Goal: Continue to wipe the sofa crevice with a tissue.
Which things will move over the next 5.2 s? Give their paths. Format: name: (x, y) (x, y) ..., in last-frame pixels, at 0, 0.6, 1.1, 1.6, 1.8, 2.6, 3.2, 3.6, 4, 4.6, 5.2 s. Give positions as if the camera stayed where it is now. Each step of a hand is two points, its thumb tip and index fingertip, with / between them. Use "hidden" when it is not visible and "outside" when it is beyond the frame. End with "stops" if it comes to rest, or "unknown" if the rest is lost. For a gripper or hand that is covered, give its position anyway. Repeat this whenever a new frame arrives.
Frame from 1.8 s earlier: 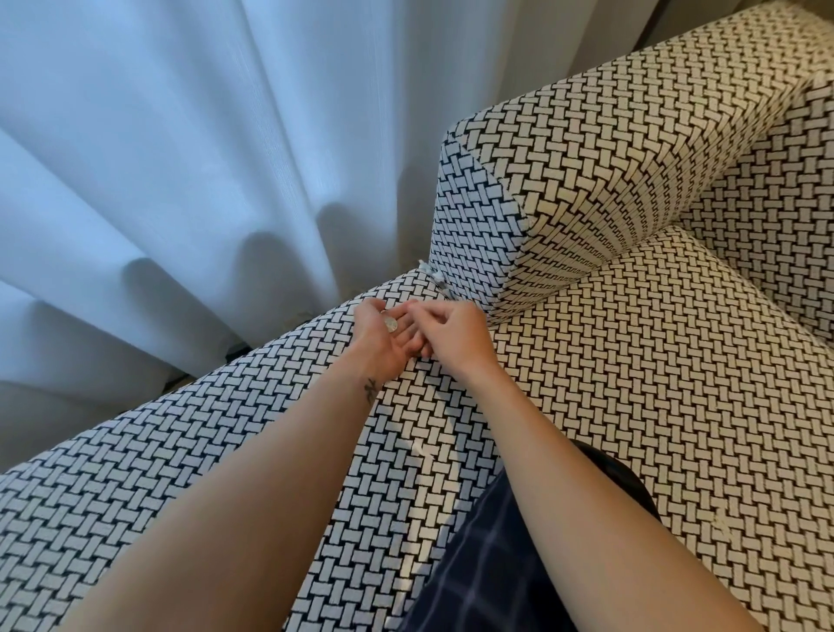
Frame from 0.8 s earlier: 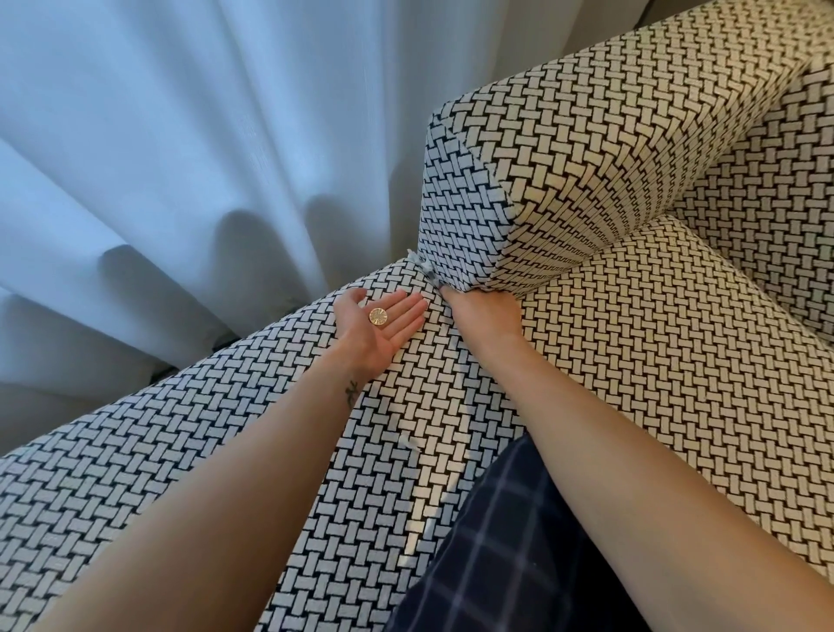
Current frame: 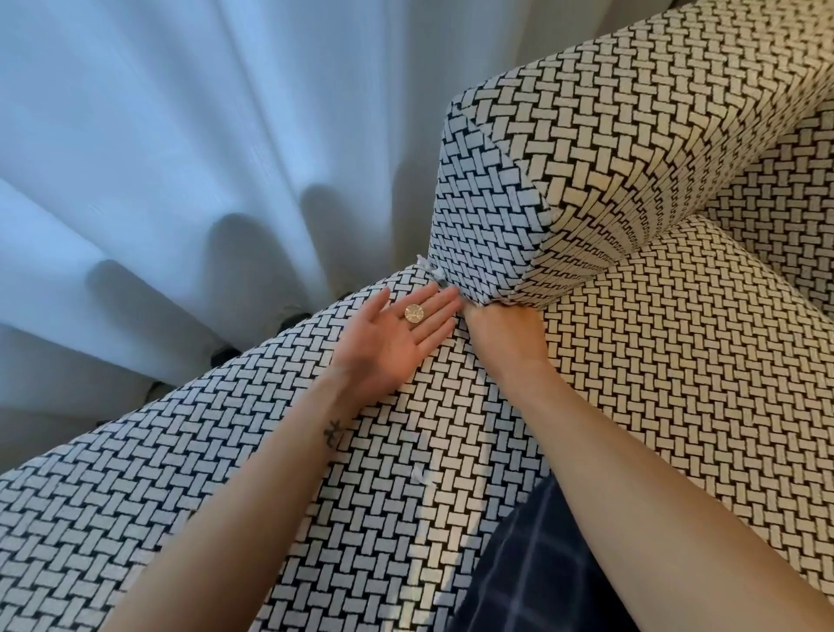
silver coin: (413, 313) (413, 320) (406, 321) (387, 316) (392, 317) (390, 317) (399, 320) (411, 325) hidden hidden hidden
crumpled white tissue: hidden hidden hidden hidden hidden hidden (472, 320) (431, 321) (415, 320) (400, 306) (388, 299)
left hand: (391, 295)/(425, 302) (408, 295)/(424, 314) (401, 293)/(440, 298) (378, 292)/(417, 290) (366, 286)/(419, 291) (340, 286)/(415, 293) (361, 287)/(427, 296) (390, 291)/(444, 302) (410, 300)/(436, 290) (394, 293)/(416, 281) (384, 286)/(406, 273)
right hand: (481, 327)/(469, 326) (491, 331)/(472, 321) (477, 323)/(463, 310) (481, 327)/(466, 309) (491, 330)/(472, 311) (485, 326)/(471, 308) (491, 338)/(477, 314) (441, 342)/(432, 320) (424, 348)/(425, 315) (474, 323)/(452, 275) (460, 298)/(439, 263)

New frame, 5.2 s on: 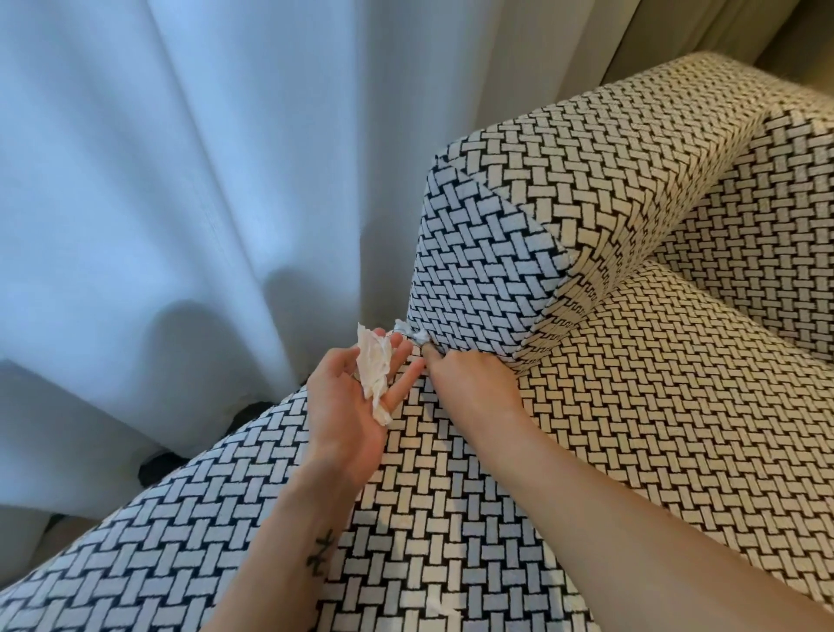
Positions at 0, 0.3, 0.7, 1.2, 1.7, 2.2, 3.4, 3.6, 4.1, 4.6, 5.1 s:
crumpled white tissue: (374, 366) (380, 368) (384, 367) (381, 368) (380, 368) (381, 371) (364, 370) (366, 369) (372, 371) (369, 377) (397, 380)
twisted white tissue: (413, 332) (413, 332) (413, 332) (413, 332) (413, 332) (413, 332) (395, 319) (401, 326) (416, 333) (385, 359) (407, 360)
left hand: (368, 352)/(390, 335) (376, 353)/(401, 337) (379, 352)/(407, 337) (376, 352)/(404, 336) (375, 353)/(401, 338) (374, 354)/(402, 339) (358, 357)/(383, 337) (362, 356)/(387, 337) (367, 358)/(389, 342) (386, 362)/(409, 340) (397, 368)/(422, 350)
right hand: (450, 357)/(422, 321) (453, 358)/(442, 352) (460, 365)/(443, 346) (446, 354)/(432, 344) (449, 375)/(440, 363) (454, 381)/(442, 356) (432, 347)/(402, 289) (428, 344)/(415, 333) (447, 369)/(439, 359) (392, 421)/(375, 389) (403, 372)/(408, 356)

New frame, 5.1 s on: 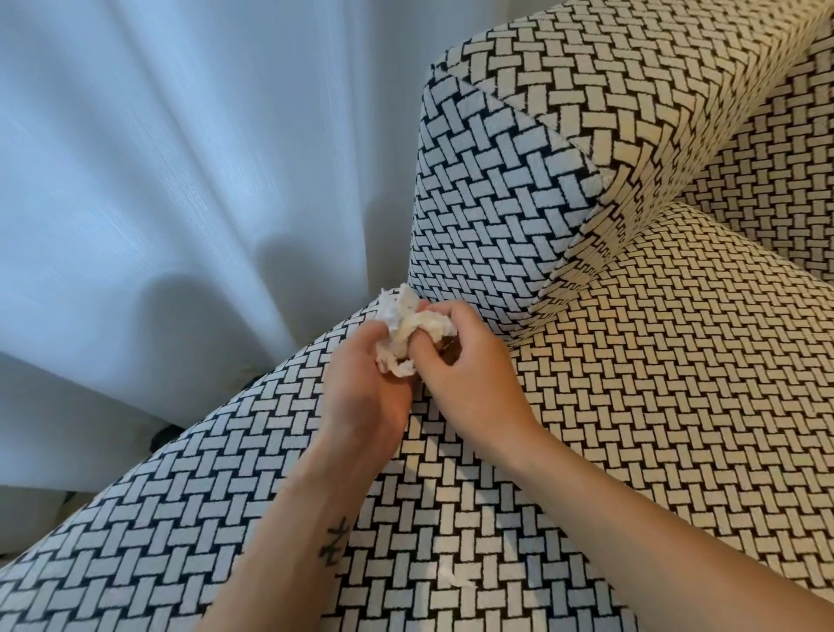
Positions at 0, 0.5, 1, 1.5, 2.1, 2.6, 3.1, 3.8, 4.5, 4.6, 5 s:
crumpled white tissue: (399, 341) (402, 332) (415, 327) (641, 401) outside outside outside outside outside outside outside
twisted white tissue: (409, 319) (405, 314) (415, 318) (629, 382) outside outside outside outside outside outside outside
left hand: (399, 328)/(426, 308) (403, 319)/(434, 313) (416, 330)/(438, 323) (609, 389)/(628, 393) (811, 338)/(828, 349) outside outside outside outside outside outside
right hand: (406, 332)/(410, 314) (419, 329)/(427, 316) (432, 352)/(432, 323) (650, 440)/(638, 432) outside outside outside outside outside outside outside

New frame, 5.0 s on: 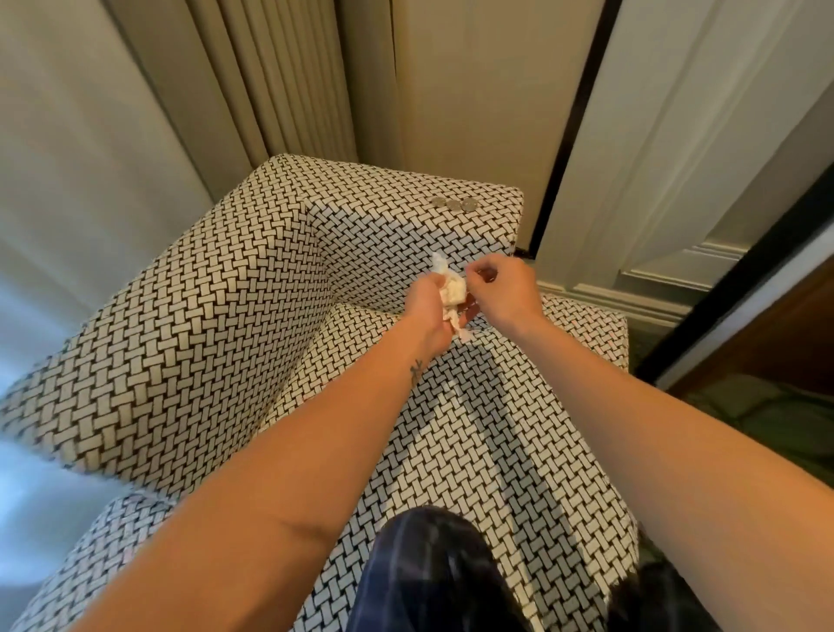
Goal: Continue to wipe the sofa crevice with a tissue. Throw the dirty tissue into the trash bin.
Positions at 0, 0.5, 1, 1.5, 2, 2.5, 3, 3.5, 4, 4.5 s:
crumpled white tissue: (452, 292) (426, 446) (427, 461) (442, 474) (574, 459) (689, 421) (659, 445) (675, 456) hidden hidden
twisted white tissue: (450, 284) (425, 437) (430, 453) (448, 465) (581, 446) (693, 418) (660, 441) (675, 456) hidden hidden
left hand: (444, 282)/(457, 279) (426, 422)/(438, 416) (429, 442)/(439, 440) (455, 447)/(469, 446) (572, 424)/(589, 441) (679, 417)/(697, 420) (653, 420)/(645, 428) (640, 359)/(662, 371) (472, 272)/(492, 276) (436, 213)/(450, 209)
right hand: (470, 273)/(466, 270) (442, 440)/(437, 422) (432, 530)/(441, 447) (459, 468)/(471, 428) (559, 462)/(557, 442) (679, 422)/(677, 414) (662, 435)/(663, 426) (640, 369)/(637, 355) (508, 273)/(502, 258) (474, 215)/(480, 187)

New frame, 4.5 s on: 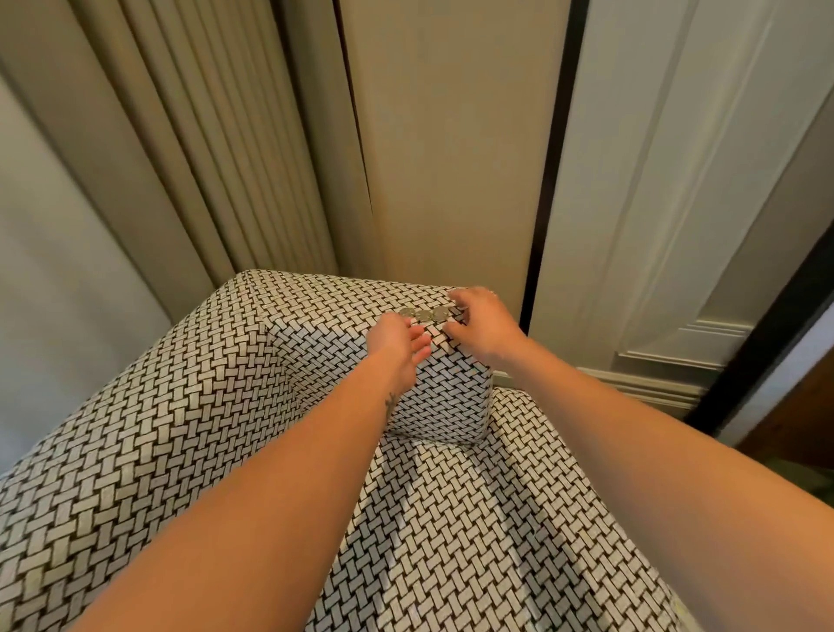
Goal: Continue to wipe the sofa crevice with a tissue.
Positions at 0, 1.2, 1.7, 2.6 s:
small group of silver coins: (425, 314) (414, 313) (408, 312) hidden
left hand: (401, 328)/(416, 322) (380, 324)/(411, 331) stops
right hand: (444, 325)/(449, 294) (418, 315)/(412, 311) (416, 310)/(419, 301) (407, 314)/(396, 311)

